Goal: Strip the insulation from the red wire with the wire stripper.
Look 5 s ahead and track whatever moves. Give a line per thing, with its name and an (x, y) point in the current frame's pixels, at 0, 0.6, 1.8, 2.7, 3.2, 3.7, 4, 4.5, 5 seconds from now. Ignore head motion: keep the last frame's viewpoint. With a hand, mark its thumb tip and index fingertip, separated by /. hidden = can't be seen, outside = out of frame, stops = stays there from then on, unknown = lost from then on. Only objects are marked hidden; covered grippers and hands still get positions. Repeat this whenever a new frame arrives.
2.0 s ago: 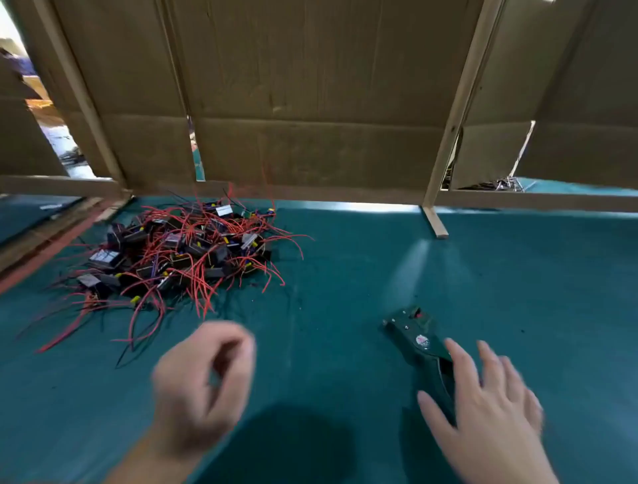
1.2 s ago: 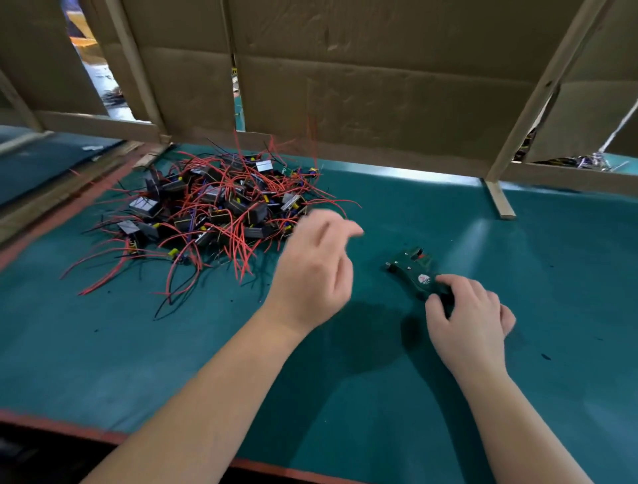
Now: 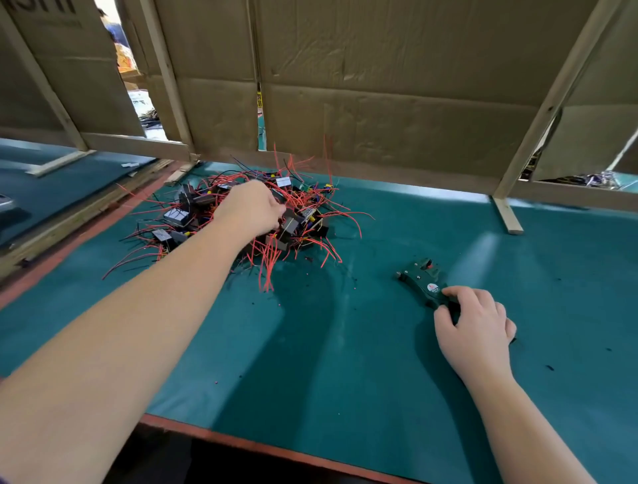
green wire stripper: (437, 293) (437, 293) (437, 293) (437, 293) (437, 293) (437, 293) (437, 281) (452, 202) (414, 235)
small black module with red and black wires: (289, 224) (398, 237) hidden hidden hidden hidden hidden hidden hidden
left hand: (282, 203)/(276, 220) (354, 220)/(363, 231) (397, 278)/(426, 254) (409, 268)/(399, 281) (388, 272)/(401, 274) (404, 278)/(404, 284) (390, 265)/(394, 273) (381, 215)/(389, 222) (374, 218)/(379, 226)
right hand: (448, 310)/(444, 295) (443, 295)/(430, 288) (411, 272)/(409, 258) (422, 268)/(419, 262) (416, 272)/(421, 270) (418, 276)/(420, 266) (417, 340)/(456, 307) (448, 256)/(429, 239) (422, 302)/(389, 283)

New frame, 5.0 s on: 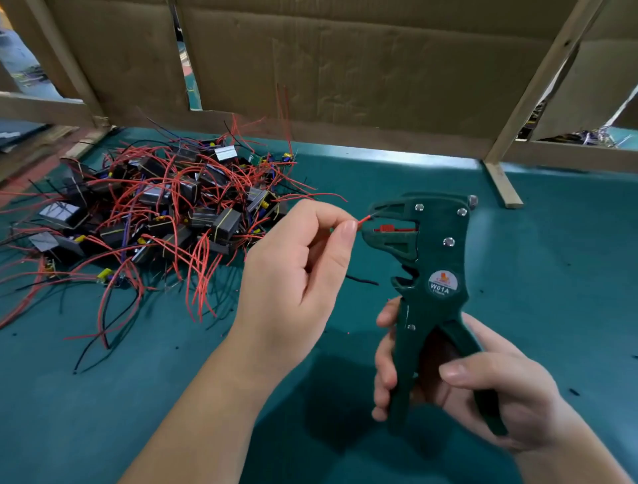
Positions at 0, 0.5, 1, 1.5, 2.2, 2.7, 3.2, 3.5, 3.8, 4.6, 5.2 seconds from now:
green wire stripper: (439, 299) (428, 303) (426, 305) (413, 307) (498, 268) (423, 301) (411, 309) (411, 308) (409, 309) (431, 290) (399, 290)
left hand: (346, 219)/(355, 232) (337, 225)/(339, 233) (335, 227)/(331, 238) (331, 230)/(327, 242) (316, 233)/(315, 236) (322, 231)/(324, 257) (332, 238)/(333, 252) (327, 240)/(331, 248) (326, 241)/(328, 250) (322, 250)/(330, 265) (326, 231)/(330, 229)
right hand: (429, 361)/(374, 317) (424, 354)/(373, 321) (424, 347)/(379, 333) (415, 348)/(374, 356) (504, 290)/(458, 309) (429, 340)/(359, 337) (414, 350)/(357, 352) (411, 347)/(363, 356) (408, 343)/(366, 358) (457, 315)/(401, 328) (387, 344)/(324, 312)

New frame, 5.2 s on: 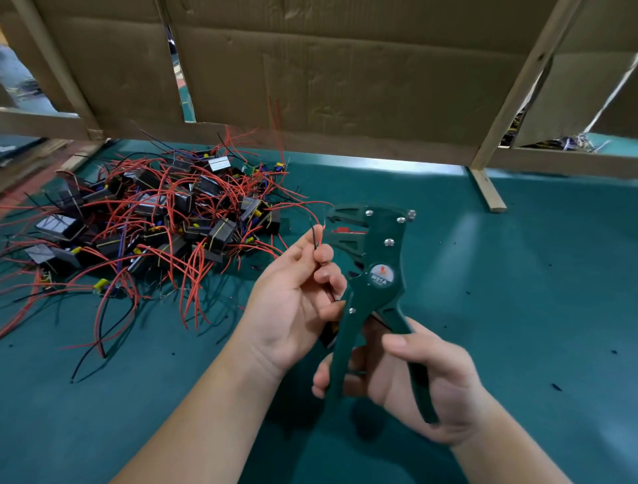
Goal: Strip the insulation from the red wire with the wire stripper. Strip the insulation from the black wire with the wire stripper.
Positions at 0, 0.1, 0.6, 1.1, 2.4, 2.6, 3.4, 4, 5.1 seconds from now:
green wire stripper: (377, 290) (372, 293) (412, 288) (401, 297) (458, 316) (546, 248) (537, 219) (512, 212) (452, 250)
small black module with red and black wires: (328, 336) (326, 337) (373, 351) (363, 364) (436, 383) (511, 304) (509, 254) (523, 259) (511, 262)
small black module with red and black wires: (222, 233) (222, 233) (222, 233) (222, 233) (222, 233) (222, 233) (222, 233) (222, 233) (331, 278)
left hand: (316, 238)/(320, 236) (303, 233)/(315, 241) (248, 208)/(278, 212) (330, 250)/(341, 241) (268, 223)/(282, 251) (290, 241)/(306, 251) (294, 264)/(308, 248) (293, 265)/(310, 249) (349, 283)/(336, 271)
right hand: (372, 343)/(314, 315) (357, 343)/(310, 319) (425, 331)/(353, 330) (410, 334)/(343, 341) (495, 354)/(417, 372) (541, 237)/(471, 271) (513, 231)/(489, 235) (492, 224)/(493, 232) (463, 284)/(386, 263)

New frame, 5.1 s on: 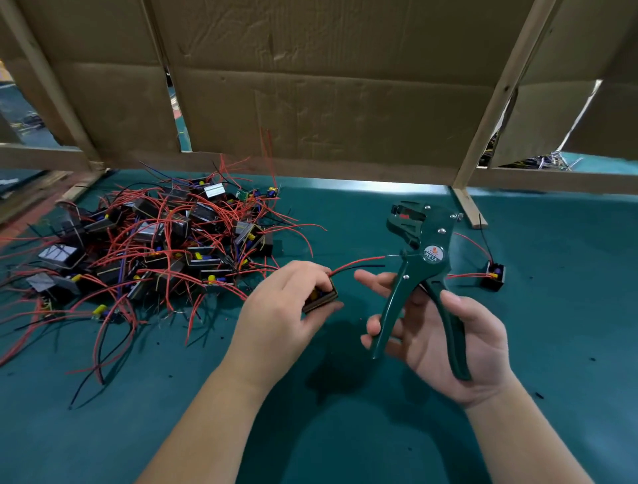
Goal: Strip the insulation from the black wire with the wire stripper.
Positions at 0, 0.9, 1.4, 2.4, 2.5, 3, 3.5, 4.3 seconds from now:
green wire stripper: (427, 268) (418, 268) (408, 290) (381, 311) (374, 310) (421, 281) (367, 307) (366, 312)
small black module with red and black wires: (319, 297) (332, 345) (282, 326) hidden hidden hidden (277, 321) hidden
left hand: (338, 301)/(324, 290) (354, 284)/(352, 299) (303, 255)/(315, 265) (311, 273)/(310, 286) (304, 270)/(304, 283) (282, 270)/(289, 281) (292, 258)/(299, 262) (306, 268)/(305, 275)
right hand: (436, 299)/(369, 282) (421, 305)/(349, 274) (420, 321)/(359, 322) (383, 348)/(354, 363) (375, 342)/(352, 366) (430, 294)/(402, 318) (383, 328)/(331, 359) (373, 337)/(342, 367)

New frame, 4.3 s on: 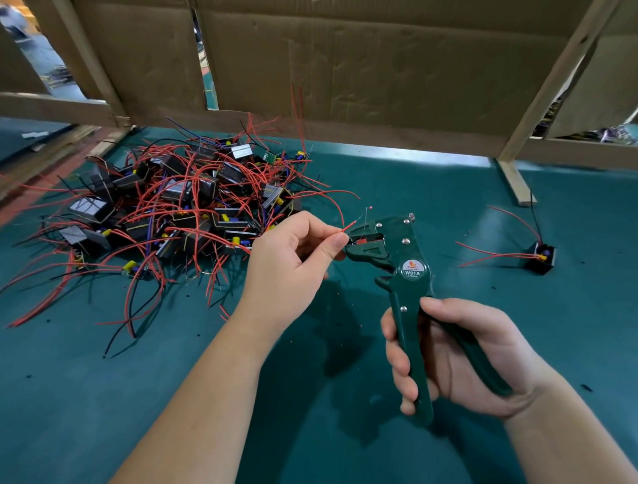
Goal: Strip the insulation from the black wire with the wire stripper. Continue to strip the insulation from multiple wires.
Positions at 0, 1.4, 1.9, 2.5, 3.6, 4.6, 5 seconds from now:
green wire stripper: (412, 284) (522, 233) (434, 256) (522, 230) (502, 215) (438, 245) (474, 243)
small black module with red and black wires: hidden (325, 309) (390, 293) (457, 226) hidden (517, 246) (517, 246)
small black module with red and black wires: hidden hidden hidden (265, 241) (300, 210) (315, 264) (322, 287)
left hand: (343, 234)/(342, 242) (331, 252)/(325, 248) (345, 243)/(357, 212) (282, 238)/(271, 214) (309, 222)/(282, 216) (359, 236)/(373, 236) (346, 228)/(348, 245)
right hand: (421, 312)/(380, 340) (523, 246)/(454, 232) (452, 309)/(377, 275) (495, 252)/(465, 229) (467, 235)/(448, 224) (412, 294)/(370, 252) (457, 288)/(411, 255)

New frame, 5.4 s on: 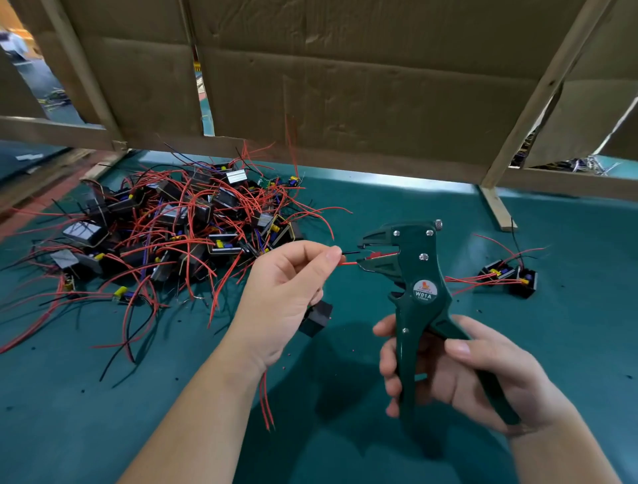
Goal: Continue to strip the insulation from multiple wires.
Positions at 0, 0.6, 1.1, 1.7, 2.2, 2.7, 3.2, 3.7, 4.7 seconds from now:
green wire stripper: (422, 305) (414, 312) (415, 311) (411, 312) (406, 297) (380, 313) (388, 310) (388, 312) (393, 313)
left hand: (337, 251)/(343, 264) (342, 255)/(343, 272) (349, 257)/(348, 265) (339, 264)/(340, 271) (322, 267)/(326, 281) (319, 244)/(319, 262) (320, 243)/(318, 264) (325, 244)/(327, 259) (328, 261)/(333, 263)
right hand: (428, 342)/(371, 330) (406, 351)/(369, 343) (413, 341)/(369, 343) (410, 340)/(369, 349) (405, 304)/(370, 328) (383, 347)/(333, 343) (393, 345)/(340, 342) (389, 341)/(340, 341) (395, 330)/(350, 349)

